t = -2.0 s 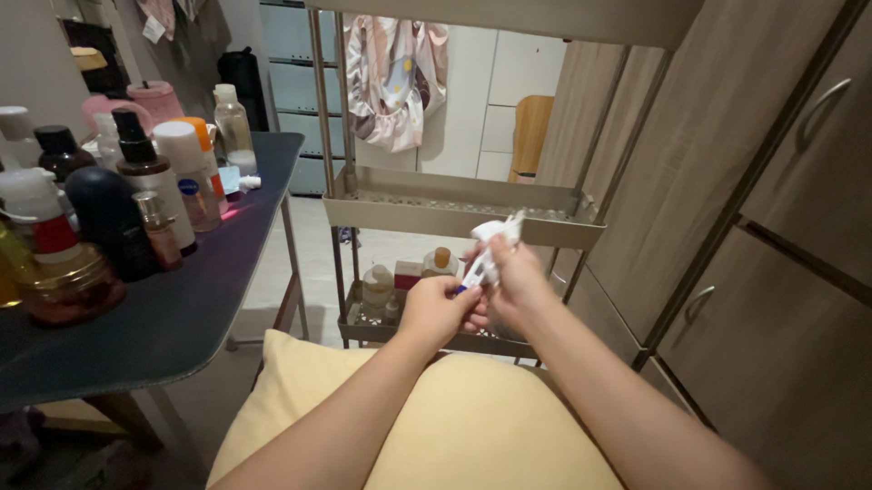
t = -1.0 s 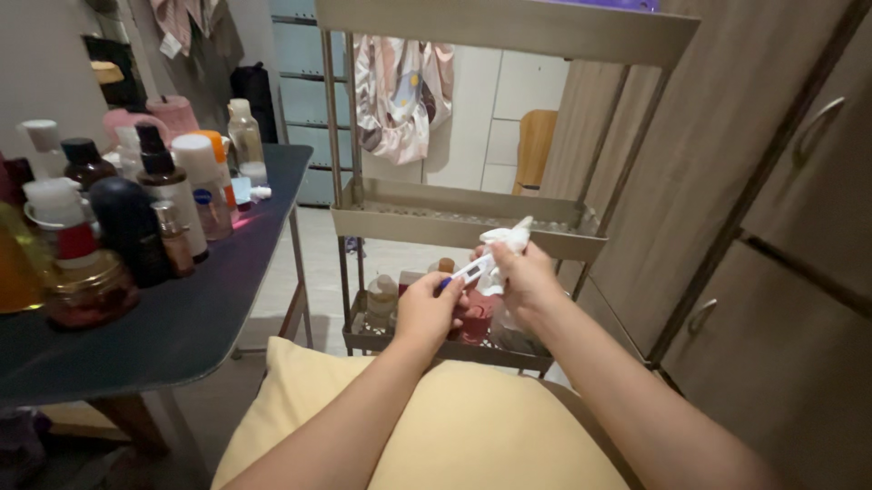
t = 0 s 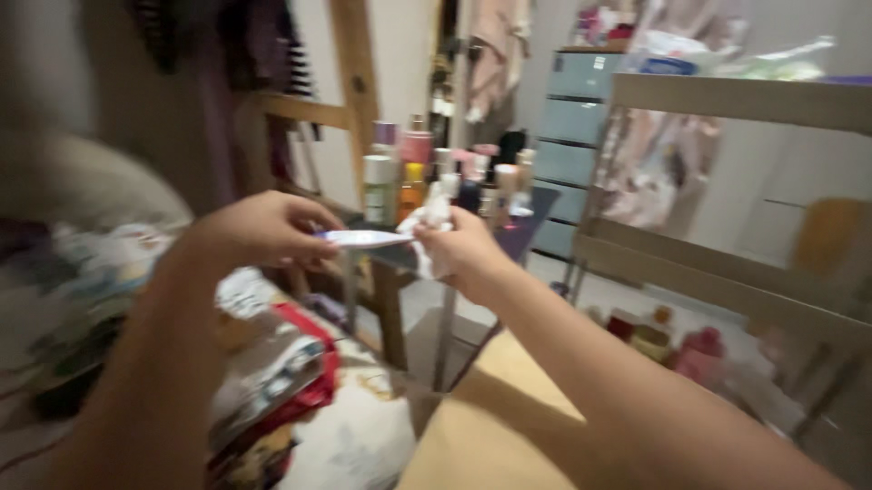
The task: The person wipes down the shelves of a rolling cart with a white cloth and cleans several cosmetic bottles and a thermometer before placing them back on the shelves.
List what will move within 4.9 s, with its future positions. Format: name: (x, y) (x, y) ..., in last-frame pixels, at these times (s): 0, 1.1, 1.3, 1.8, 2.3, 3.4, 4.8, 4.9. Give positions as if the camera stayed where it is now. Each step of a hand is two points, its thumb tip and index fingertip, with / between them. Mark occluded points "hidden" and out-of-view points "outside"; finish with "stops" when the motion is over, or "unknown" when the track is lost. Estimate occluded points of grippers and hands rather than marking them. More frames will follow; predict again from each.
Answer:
white cloth wipe: (429, 226) (266, 219) (356, 218) (614, 256) (812, 314) outside outside outside
left hand: (335, 249)/(342, 240) (114, 283)/(115, 248) (200, 254)/(196, 231) (597, 258)/(605, 246) (755, 299)/(774, 289) (736, 322)/(741, 286) (734, 330)/(752, 275) (732, 331)/(753, 275)
right hand: (416, 230)/(417, 223) (253, 223)/(265, 217) (342, 213)/(344, 214) (600, 263)/(616, 244) (816, 304)/(851, 300) outside outside outside

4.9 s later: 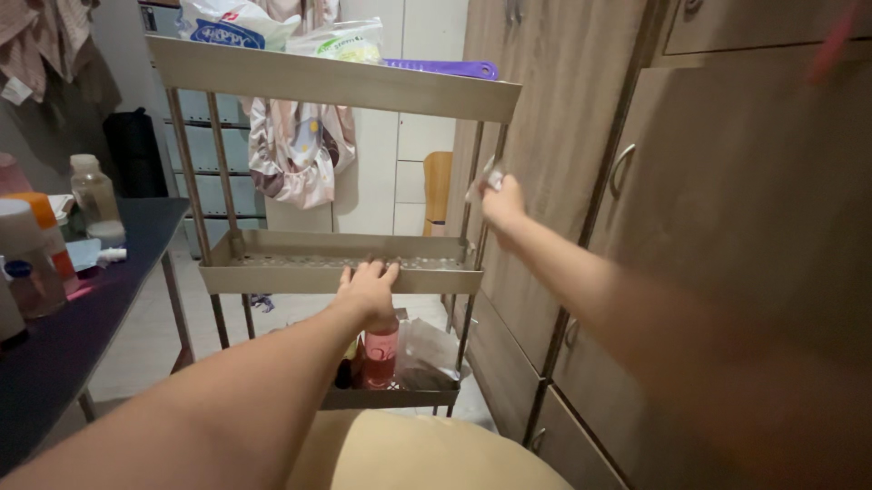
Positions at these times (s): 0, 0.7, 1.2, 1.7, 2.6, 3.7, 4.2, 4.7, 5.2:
white cloth wipe: (486, 180) (462, 208) (211, 212) (155, 85) (195, 234) (190, 176) (178, 214) (290, 255) (355, 268)
left hand: (394, 323)/(394, 259) (375, 245)/(373, 232) (220, 211)/(203, 223) (165, 79)/(177, 100) (207, 243)/(201, 235) (200, 186)/(200, 183) (185, 221)/(179, 221) (271, 259)/(295, 258) (335, 270)/(343, 271)
right hand: (486, 187)/(487, 186) (461, 220)/(481, 211) (321, 268)/(312, 259) (288, 340)/(273, 331) (294, 365)/(280, 352) (305, 367)/(288, 356) (315, 357)/(314, 340) (319, 252)/(306, 254) (374, 257)/(357, 262)

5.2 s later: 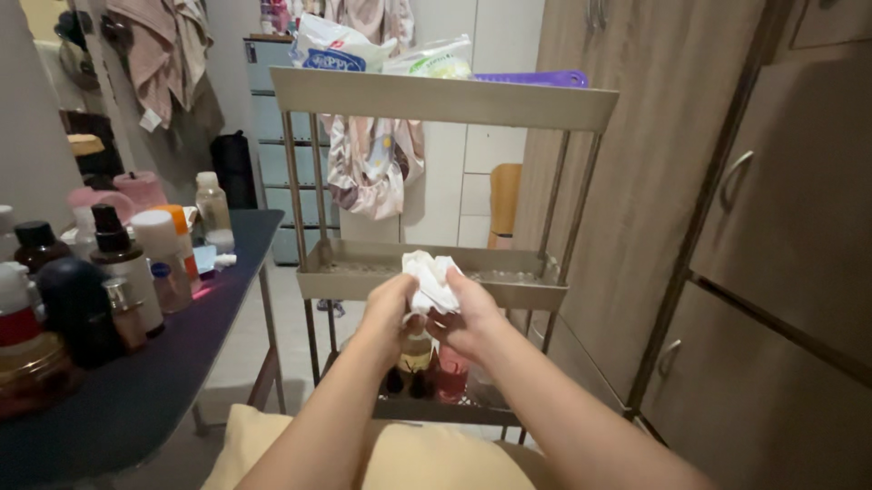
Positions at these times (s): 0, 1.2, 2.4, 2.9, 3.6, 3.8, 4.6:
white cloth wipe: (431, 280) (338, 211) (318, 233) (315, 159) (331, 224) (358, 226) (470, 209)
left hand: (412, 282)/(419, 283) (344, 283)/(356, 277) (334, 287)/(354, 273) (334, 290)/(354, 273) (340, 290)/(360, 271) (342, 285)/(357, 268) (467, 218)/(452, 217)
right hand: (449, 270)/(433, 275) (348, 204)/(355, 194) (314, 231)/(321, 212) (310, 162)/(309, 150) (331, 227)/(338, 222) (365, 221)/(370, 215) (509, 243)/(499, 224)

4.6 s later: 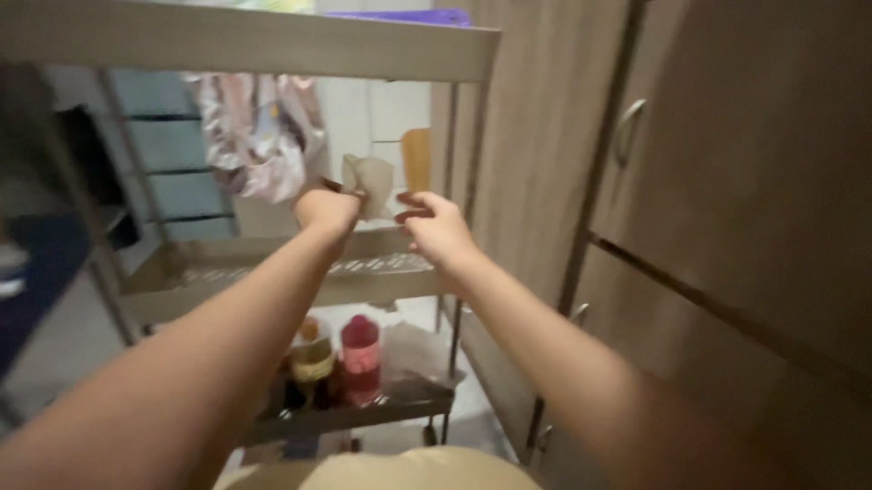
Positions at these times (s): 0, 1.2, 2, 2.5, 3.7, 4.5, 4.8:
white cloth wipe: (367, 184) (444, 148) (448, 96) (433, 205) (301, 268) hidden hidden
left hand: (364, 195)/(346, 195) (433, 162)/(430, 159) (457, 100)/(449, 89) (437, 211)/(422, 196) (216, 288)/(200, 291) (206, 296)/(194, 296) (212, 296)/(198, 293)
right hand: (412, 222)/(399, 200) (518, 232)/(514, 214) (505, 248)/(502, 231) (494, 254)/(488, 240) (300, 278)/(308, 261) (203, 288)/(188, 292) (237, 282)/(237, 281)

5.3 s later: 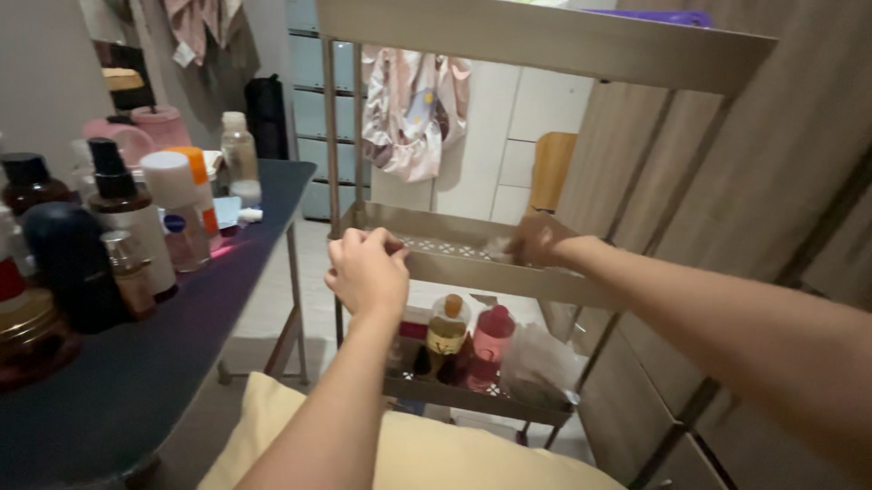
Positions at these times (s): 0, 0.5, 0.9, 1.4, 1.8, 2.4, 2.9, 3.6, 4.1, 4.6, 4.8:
white cloth wipe: (503, 249) (566, 263) (547, 258) (524, 251) (506, 246) (541, 260) hidden hidden hidden hidden hidden
right hand: (517, 258)/(510, 249) (579, 273)/(580, 271) (459, 264)/(448, 255) (406, 247)/(411, 242) (517, 258)/(518, 254) (555, 277)/(556, 276) (425, 257)/(427, 249) (471, 262)/(463, 258) (586, 258)/(586, 255) (499, 270)/(501, 266) (447, 258)/(440, 252)

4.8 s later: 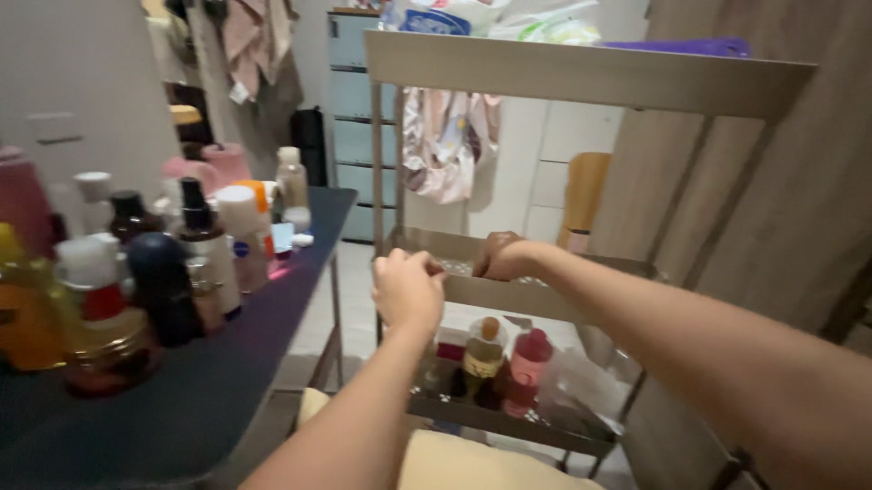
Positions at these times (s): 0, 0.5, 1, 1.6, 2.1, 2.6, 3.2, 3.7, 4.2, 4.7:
white cloth wipe: hidden (464, 256) (452, 263) (522, 220) (546, 215) (552, 227) (539, 271) (524, 268) (552, 273) (585, 278)
left hand: (442, 274)/(435, 273) (438, 275)/(432, 273) (443, 276)/(436, 275) (512, 214)/(504, 206) (524, 202)/(518, 206) (481, 217)/(478, 217) (449, 231)/(454, 230) (434, 223)/(431, 224) (433, 242)/(430, 244) (453, 255)/(447, 258)
right hand: (484, 280)/(477, 274) (472, 259)/(464, 251) (460, 269)/(452, 263) (533, 219)/(517, 211) (554, 223)/(545, 218) (563, 230)/(554, 224) (552, 279)/(542, 276) (534, 278)/(525, 265) (418, 272)/(412, 260) (592, 295)/(587, 293)

